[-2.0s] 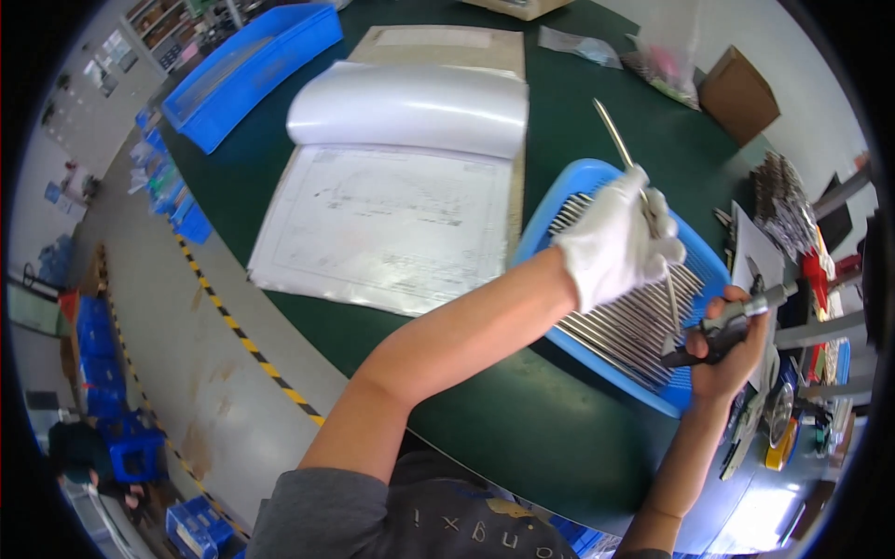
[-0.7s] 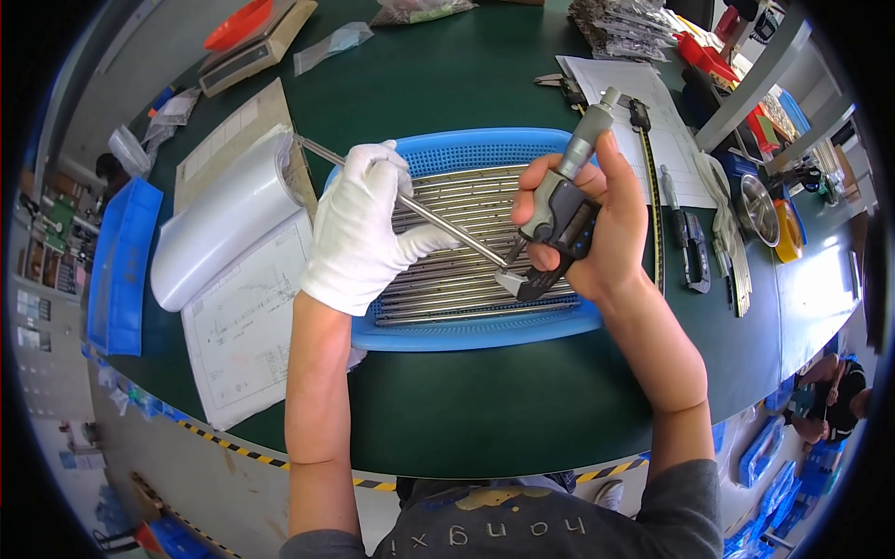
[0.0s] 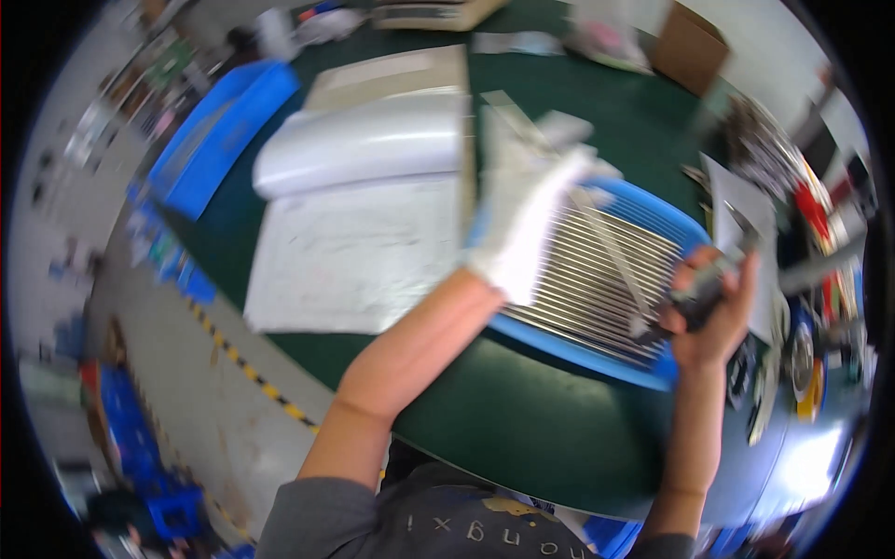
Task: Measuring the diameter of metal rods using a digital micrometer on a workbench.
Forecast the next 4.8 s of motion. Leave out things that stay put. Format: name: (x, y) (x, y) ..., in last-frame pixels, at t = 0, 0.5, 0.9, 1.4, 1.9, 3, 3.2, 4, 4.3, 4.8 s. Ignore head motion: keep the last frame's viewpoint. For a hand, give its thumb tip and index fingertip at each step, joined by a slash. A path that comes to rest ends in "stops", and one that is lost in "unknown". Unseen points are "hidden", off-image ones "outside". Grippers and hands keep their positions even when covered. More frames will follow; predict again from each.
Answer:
grey and black digital micrometer: (699, 291) (720, 293) (710, 293) (684, 288) stops
shiny metal rod: (580, 203) (610, 190) (599, 197) (578, 210) (580, 212) (580, 211) (578, 211) stops
left hand: (565, 152)/(575, 137) (651, 222)/(644, 251) (630, 205)/(627, 244) (611, 215)/(609, 251) (611, 215)/(608, 253) (618, 224)/(610, 256) (616, 222)/(611, 254) (606, 217)/(603, 247) stops
right hand: (756, 252)/(697, 258) (768, 259)/(721, 256) (748, 251)/(697, 247) (739, 250)/(678, 251) (734, 247)/(677, 253) (736, 246)/(674, 251) (728, 247)/(676, 251) (736, 248)/(675, 250) stops

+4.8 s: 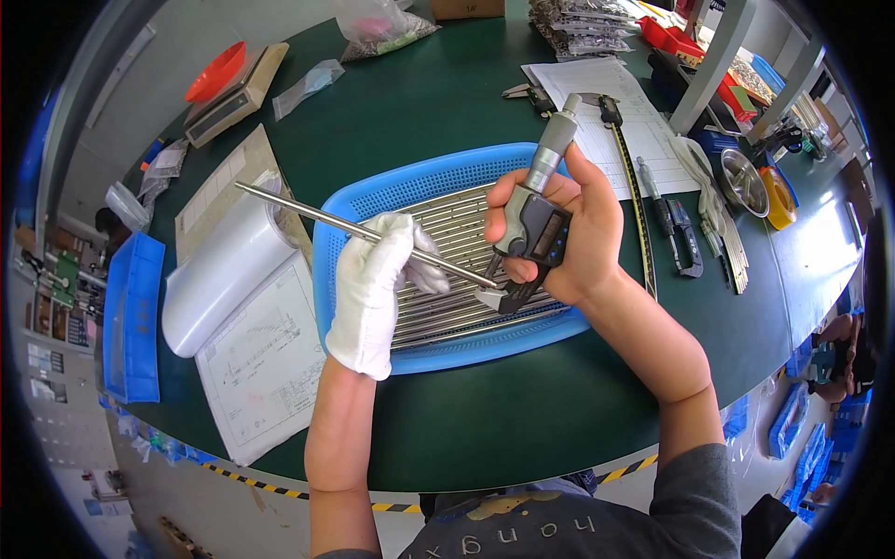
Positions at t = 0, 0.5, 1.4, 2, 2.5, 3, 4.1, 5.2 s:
grey and black digital micrometer: (536, 226) (531, 226) (532, 230) (527, 229) (535, 228) (531, 229) (502, 228) (529, 229)
shiny metal rod: (368, 233) (375, 240) (387, 246) (390, 247) (408, 248) (414, 253) (422, 272) (447, 267)
left hand: (400, 216)/(424, 243) (359, 205)/(392, 235) (347, 201)/(383, 233) (350, 204)/(382, 236) (371, 205)/(411, 237) (364, 205)/(407, 237) (365, 207)/(390, 243) (386, 209)/(428, 244)
right hand: (576, 140)/(497, 199) (571, 137)/(499, 205) (568, 144)/(493, 206) (566, 141)/(490, 206) (571, 139)/(496, 203) (566, 144)/(488, 199) (549, 140)/(464, 205) (575, 141)/(492, 201)

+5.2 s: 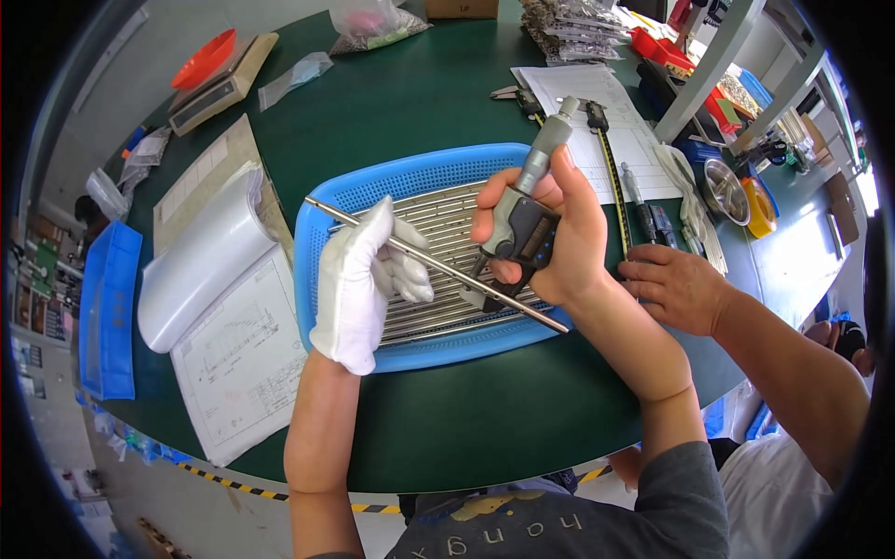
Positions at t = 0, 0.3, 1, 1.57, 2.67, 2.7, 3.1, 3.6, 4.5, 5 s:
grey and black digital micrometer: (520, 228) (523, 223) (500, 224) (490, 230) (592, 152) (595, 153) (596, 168) (564, 171) (492, 236) (608, 154)
shiny metal rod: (435, 263) (438, 260) (431, 264) (426, 275) (422, 282) (424, 282) (425, 282) (415, 284) stops
left hand: (376, 202)/(417, 240) (376, 199)/(415, 240) (373, 207)/(401, 239) (373, 217)/(400, 252) (377, 217)/(406, 257) (377, 218)/(406, 258) (379, 220)/(411, 258) (363, 214)/(387, 257) (359, 211)/(379, 253) (365, 214)/(380, 253)
right hand: (571, 143)/(484, 198) (559, 138)/(484, 201) (525, 147)/(465, 206) (524, 153)/(456, 208) (613, 127)/(581, 120) (618, 129)/(586, 123) (622, 141)/(592, 141) (580, 131)/(539, 132) (491, 199)/(462, 206) (627, 130)/(602, 130)

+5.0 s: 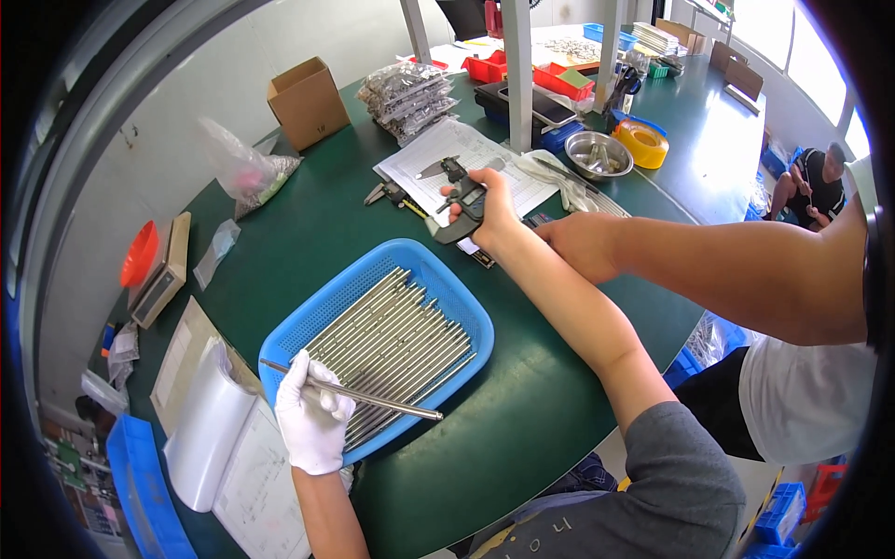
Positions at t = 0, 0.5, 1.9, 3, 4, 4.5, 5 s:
grey and black digital micrometer: (468, 200) (394, 299) (392, 326) (402, 315) (399, 321) (396, 326) (394, 329)
shiny metal rod: (350, 393) (346, 394) (337, 378) (366, 371) (369, 374) (373, 377) (387, 379)
left hand: (295, 354)/(316, 378) (292, 354)/(314, 378) (289, 356)/(305, 374) (315, 354)/(352, 363) (326, 357)/(362, 367) (298, 357)/(334, 368) (317, 358)/(356, 370)
right hand: (471, 171)/(454, 183) (381, 262)/(358, 278) (374, 305)/(359, 316) (393, 253)/(368, 303) (390, 251)/(366, 311) (389, 252)/(365, 317) (382, 256)/(364, 321)

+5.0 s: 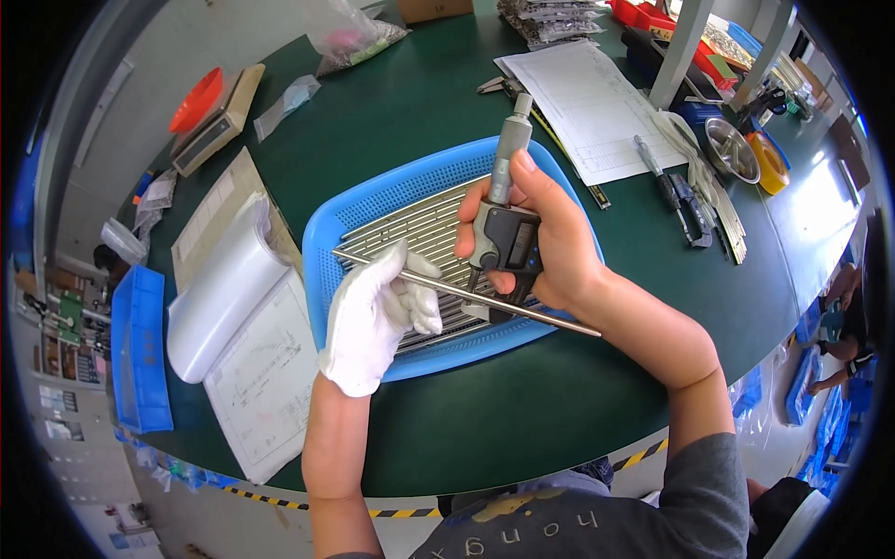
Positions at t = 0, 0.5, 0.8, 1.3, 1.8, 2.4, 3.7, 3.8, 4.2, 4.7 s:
grey and black digital micrometer: (506, 239) (521, 202) (518, 180) (444, 171) (478, 194) (543, 193) (491, 193) (494, 206) (500, 209) (495, 219)
shiny metal rod: (466, 293) (404, 213) (396, 215) hidden hidden hidden hidden hidden hidden hidden
shiny metal rod: hidden hidden hidden hidden hidden hidden (328, 253) (328, 257) (354, 261) (361, 263)
left hand: (387, 244)/(431, 272) (307, 232)/(337, 240) (337, 212)/(365, 214) (354, 229)/(368, 227) (419, 271)/(434, 247) (456, 250)/(443, 242) (289, 219)/(322, 242) (295, 223)/(326, 246) (318, 224)/(352, 250) (332, 222)/(369, 256)
right hand: (524, 146)/(470, 216) (553, 147)/(492, 166) (561, 141)/(505, 143) (485, 149)/(441, 160) (512, 153)/(467, 164) (568, 133)/(517, 144) (523, 111)/(456, 163) (516, 123)/(454, 178) (519, 130)/(457, 181) (517, 127)/(449, 193)

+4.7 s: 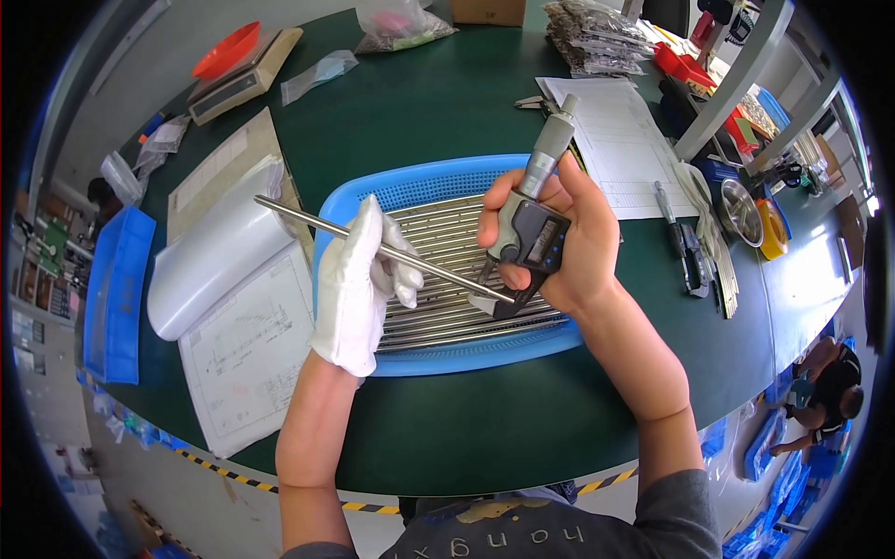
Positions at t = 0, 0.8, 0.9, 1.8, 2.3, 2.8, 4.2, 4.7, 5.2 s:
shiny metal rod: (385, 249) (383, 252) (384, 253) (393, 255) (405, 262) (422, 270) (455, 285) (474, 293) (484, 298)
left hand: (364, 200)/(393, 243) (363, 199)/(410, 255) (365, 200)/(412, 256) (365, 208)/(399, 249) (386, 212)/(426, 261) (375, 215)/(416, 256) (374, 216)/(421, 257) (382, 219)/(423, 259) (369, 215)/(408, 251)

